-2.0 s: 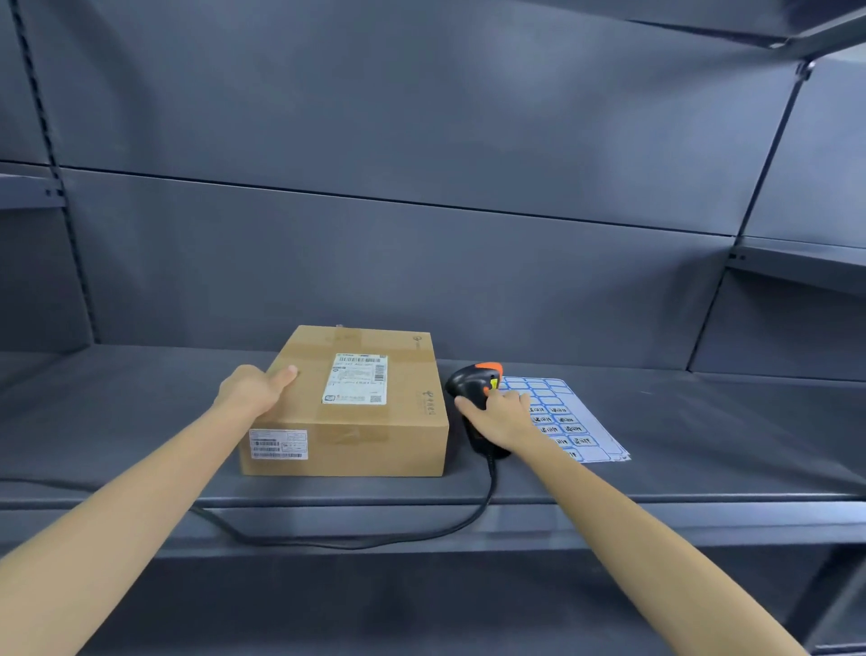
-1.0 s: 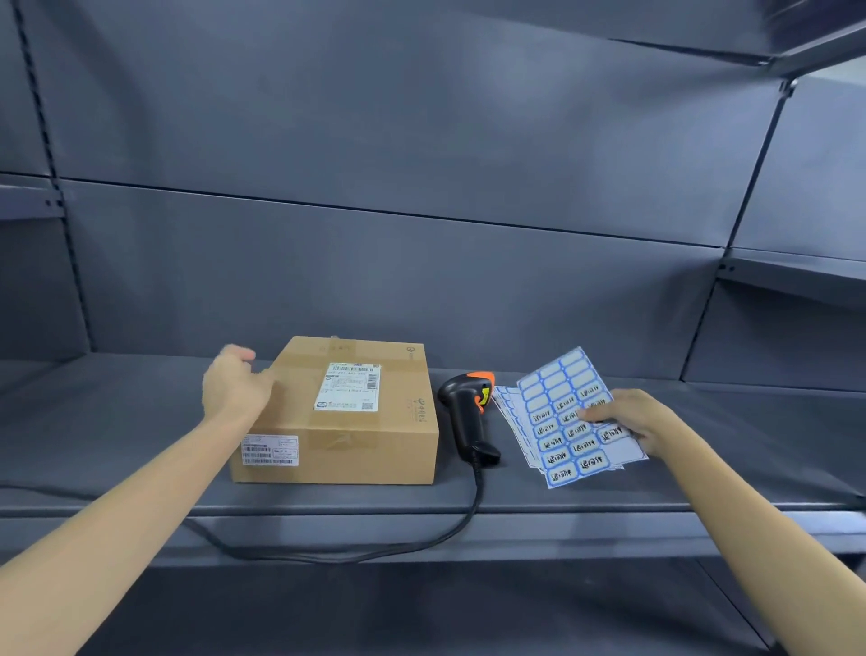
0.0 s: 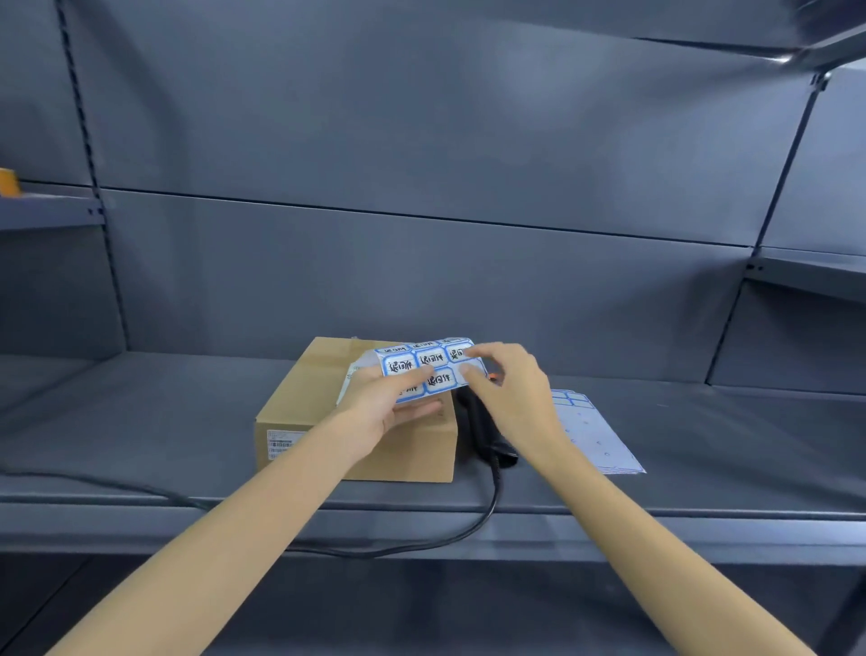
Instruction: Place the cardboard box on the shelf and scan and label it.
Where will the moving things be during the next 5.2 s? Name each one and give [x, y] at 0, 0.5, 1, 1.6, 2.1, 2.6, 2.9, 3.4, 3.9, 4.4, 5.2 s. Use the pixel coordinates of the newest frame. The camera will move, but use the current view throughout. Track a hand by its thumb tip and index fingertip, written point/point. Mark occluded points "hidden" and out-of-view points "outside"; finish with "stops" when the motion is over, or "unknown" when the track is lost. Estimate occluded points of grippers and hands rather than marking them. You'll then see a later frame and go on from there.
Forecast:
brown cardboard box: [338, 403] [338, 403] [338, 403] [338, 403] [338, 403] [338, 403] [338, 403] [338, 403] [338, 403] [360, 403] [534, 391]
sheet of blue-bordered labels: [422, 368] [416, 365] [412, 365] [304, 325] [286, 325] [289, 330] [329, 325] [488, 322] [587, 431] [587, 445] [587, 445]
small blue-bordered sticker: [440, 380] [437, 379] [429, 380] [421, 371] [395, 391] [391, 392] [396, 391] [396, 391] [396, 391] [400, 389] [543, 355]
small blue-bordered sticker: [409, 391] [405, 389] [393, 391] [284, 353] [267, 353] [272, 355] [303, 351] [460, 369] [573, 464] stops
left hand: [436, 373]/[424, 355] [431, 367]/[422, 355] [411, 366]/[399, 351] [301, 332]/[287, 312] [282, 330]/[264, 311] [289, 332]/[271, 313] [329, 331]/[317, 305] [420, 345]/[385, 312] [322, 379]/[283, 390] [311, 381]/[302, 383] [445, 349]/[432, 338]
right hand: [465, 365]/[460, 354] [448, 378]/[445, 362] [445, 379]/[443, 379] [422, 368]/[433, 373] [400, 389]/[406, 388] [429, 390]/[384, 392] [442, 314]/[427, 329] [519, 303]/[516, 284] [607, 423]/[611, 419] [572, 402]/[592, 394] [665, 406]/[687, 373]

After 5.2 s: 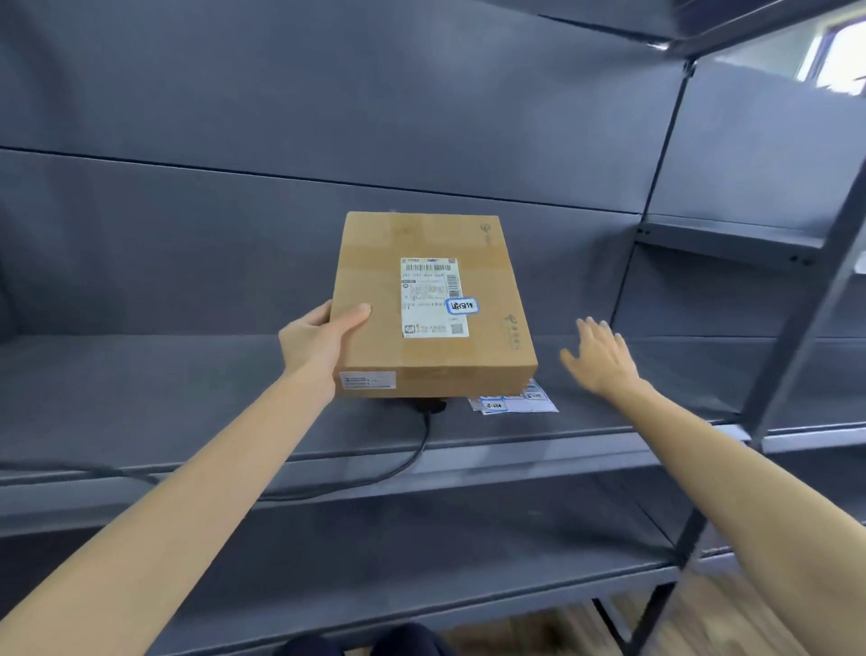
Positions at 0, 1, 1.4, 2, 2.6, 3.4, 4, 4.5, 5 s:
brown cardboard box: [430, 303] [786, 537] outside outside outside outside outside outside outside
small blue-bordered sticker: [461, 306] [824, 583] outside outside outside outside outside outside outside
left hand: [371, 303]/[358, 294] [697, 511]/[670, 480] outside/[678, 630] outside outside outside/[599, 639] outside/[593, 639] outside/[600, 632] [560, 605]/[543, 562]
right hand: [566, 347]/[584, 319] outside outside outside outside outside outside outside [616, 620]/[628, 595]

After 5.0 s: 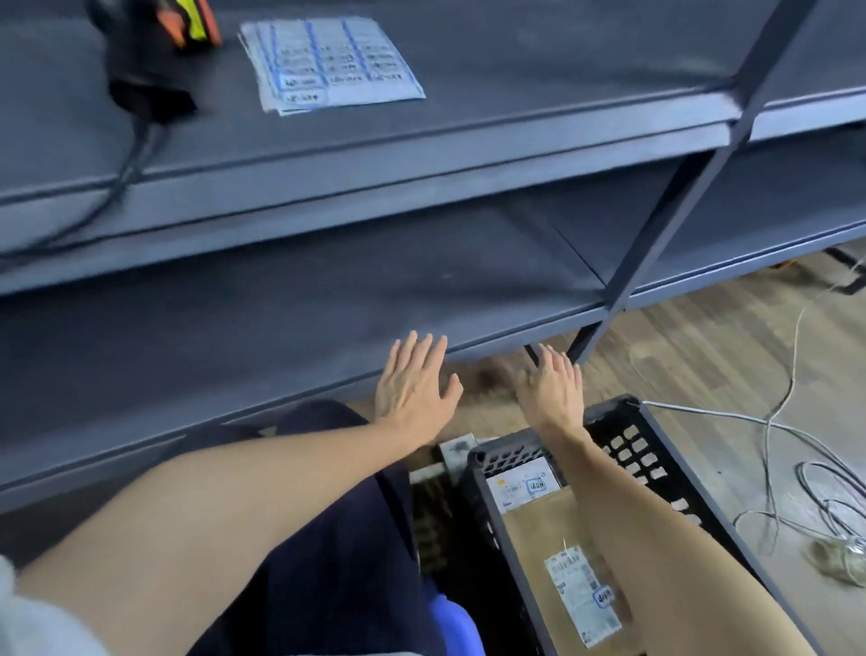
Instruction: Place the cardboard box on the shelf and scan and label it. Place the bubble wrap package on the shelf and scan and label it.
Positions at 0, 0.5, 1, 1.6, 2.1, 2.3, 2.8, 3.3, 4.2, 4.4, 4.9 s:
left hand: [454, 368]/[440, 327] [169, 360]/[138, 331] outside outside outside outside outside outside unknown
right hand: [525, 369]/[543, 343] [234, 336]/[256, 300] outside outside outside outside outside outside unknown

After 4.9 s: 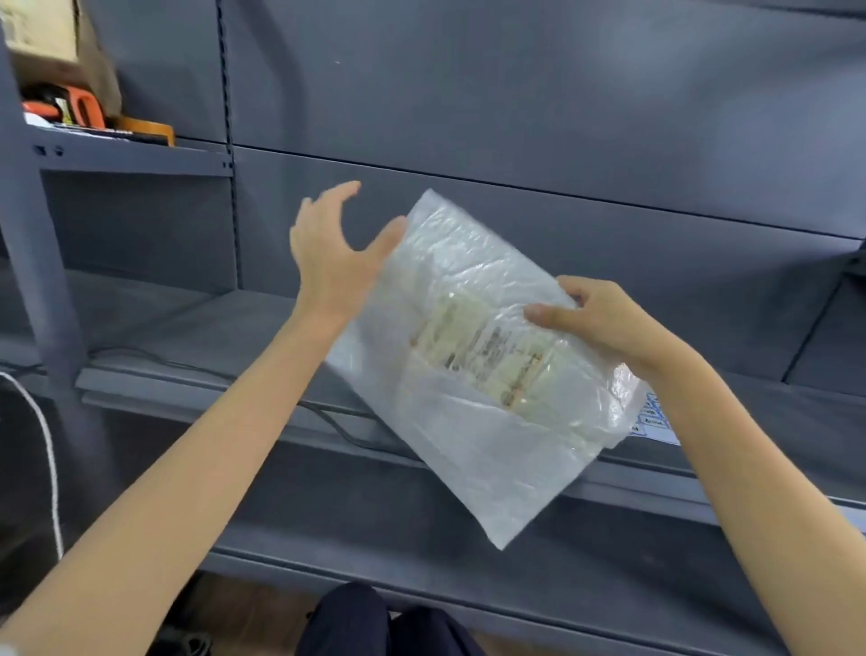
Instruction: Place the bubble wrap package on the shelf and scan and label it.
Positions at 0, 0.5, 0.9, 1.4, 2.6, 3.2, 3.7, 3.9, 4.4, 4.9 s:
black and orange barcode scanner: [546, 387] [546, 387] [546, 387] [550, 366] [486, 326] [536, 329] [566, 353] [562, 354] [574, 350] [572, 334]
sheet of blue-bordered labels: [656, 421] [656, 421] [656, 421] [656, 421] [656, 421] [656, 421] [656, 421] [656, 421] [656, 421] [640, 397]
white bubble wrap package: [484, 365] [485, 251] [458, 275] [433, 295] [431, 295] [435, 301] [443, 318] [448, 337] [446, 369] [408, 360]
left hand: [401, 218]/[361, 185] [428, 287]/[404, 280] [399, 316]/[388, 302] [391, 338]/[380, 318] [401, 338]/[390, 319] [397, 342]/[387, 324] [399, 348]/[391, 335] [403, 350]/[397, 347] [422, 350]/[378, 341] [433, 366]/[399, 345]
right hand: [522, 311]/[529, 311] [542, 261]/[541, 269] [504, 312]/[509, 318] [525, 369]/[555, 361] [465, 361]/[468, 355] [516, 353]/[521, 351] [539, 386]/[562, 373] [535, 388]/[555, 382] [545, 373]/[563, 378] [653, 419]/[672, 423]

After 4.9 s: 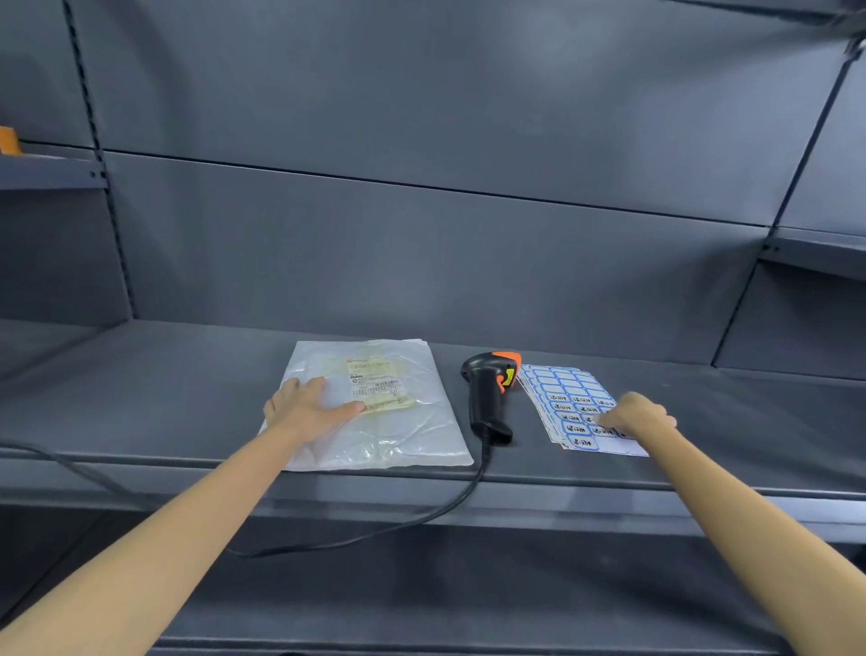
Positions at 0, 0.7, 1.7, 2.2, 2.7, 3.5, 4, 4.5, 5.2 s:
sheet of blue-bordered labels: [583, 408] [534, 337] [417, 366] [419, 371] [421, 372] [386, 370] [295, 343] [289, 342] [290, 349]
small blue-bordered sticker: [582, 442] [495, 370] [401, 399] [406, 403] [402, 406] [414, 383] [434, 384] [408, 399] [401, 407]
left hand: [361, 396]/[323, 373] [381, 305]/[362, 330] [405, 353]/[416, 350] [407, 362]/[423, 359] [402, 369]/[420, 366] [374, 368]/[386, 346] [282, 346]/[293, 325] [279, 349]/[279, 316] [284, 355]/[286, 322]
right hand: [598, 424]/[617, 428] [550, 322]/[557, 303] [408, 394]/[409, 361] [416, 397]/[414, 377] [413, 402]/[397, 381] [438, 382]/[432, 379] [445, 382]/[431, 366] [418, 395]/[409, 393] [439, 413]/[396, 414]

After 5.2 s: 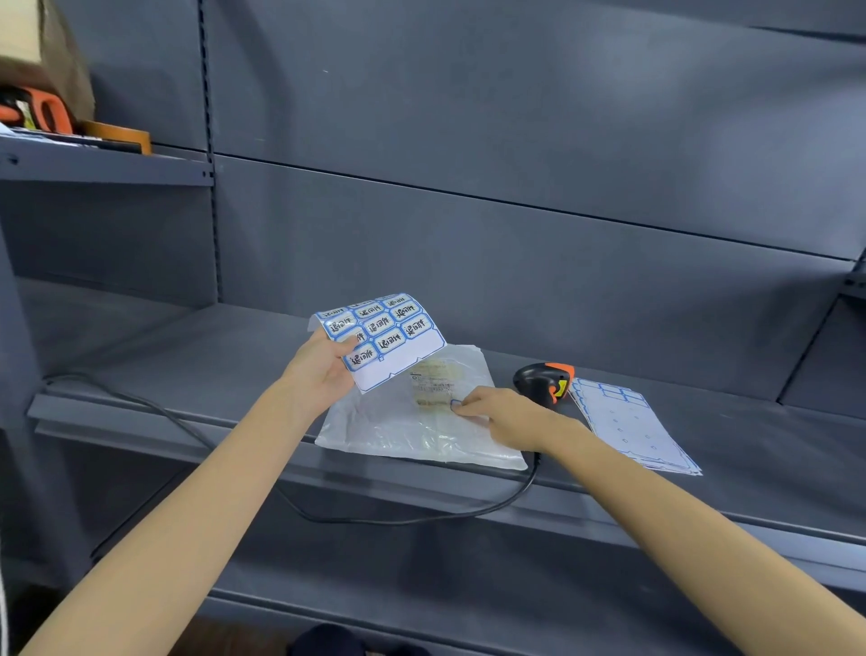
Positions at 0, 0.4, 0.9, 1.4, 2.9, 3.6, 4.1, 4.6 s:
sheet of blue-bordered labels: [380, 338] [411, 343] [615, 325] [653, 432] [653, 432] [653, 432] [653, 432] hidden
small blue-bordered sticker: [459, 406] [465, 403] [465, 403] [465, 403] [819, 504] outside outside outside
white bubble wrap package: [422, 410] [422, 410] [422, 410] [440, 405] [810, 472] outside outside outside
left hand: [361, 345]/[362, 316] [388, 345]/[392, 310] [401, 351]/[377, 334] [387, 405]/[349, 390] [661, 429]/[676, 416] outside outside outside
right hand: [494, 415]/[452, 412] [492, 335]/[479, 344] [625, 320]/[625, 314] [655, 423]/[698, 416] outside outside outside outside

